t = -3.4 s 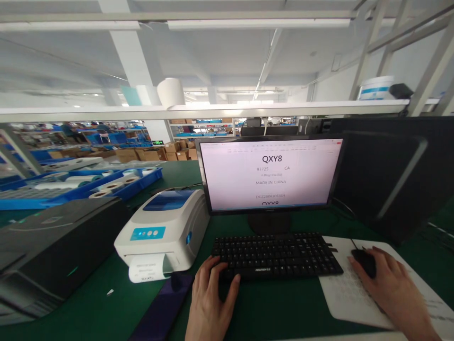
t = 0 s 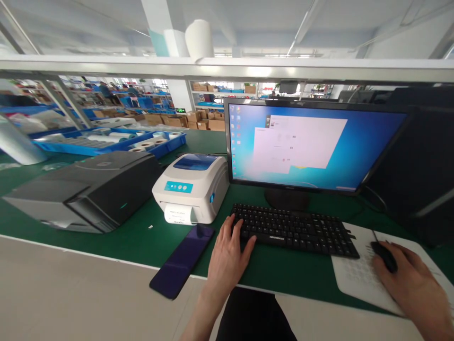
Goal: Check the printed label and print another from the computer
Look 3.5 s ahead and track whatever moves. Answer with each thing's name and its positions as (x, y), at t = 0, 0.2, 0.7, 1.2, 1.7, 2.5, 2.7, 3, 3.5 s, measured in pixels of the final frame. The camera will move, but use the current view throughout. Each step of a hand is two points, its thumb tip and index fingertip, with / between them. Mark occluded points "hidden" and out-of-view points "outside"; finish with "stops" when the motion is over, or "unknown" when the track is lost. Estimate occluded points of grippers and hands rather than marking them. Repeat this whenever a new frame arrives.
left hand: (251, 238)/(244, 221) (252, 239)/(245, 222) (251, 239)/(244, 222) (252, 238)/(245, 221) (251, 238)/(244, 221) (252, 238)/(245, 222) (252, 238)/(245, 222) (253, 238)/(245, 221) (236, 239)/(256, 235)

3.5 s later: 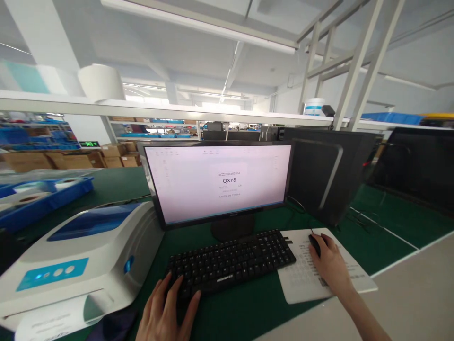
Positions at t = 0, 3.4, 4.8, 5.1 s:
left hand: (172, 313)/(199, 291) (190, 301)/(180, 283) stops
right hand: (313, 246)/(313, 235) (310, 255)/(311, 237) stops

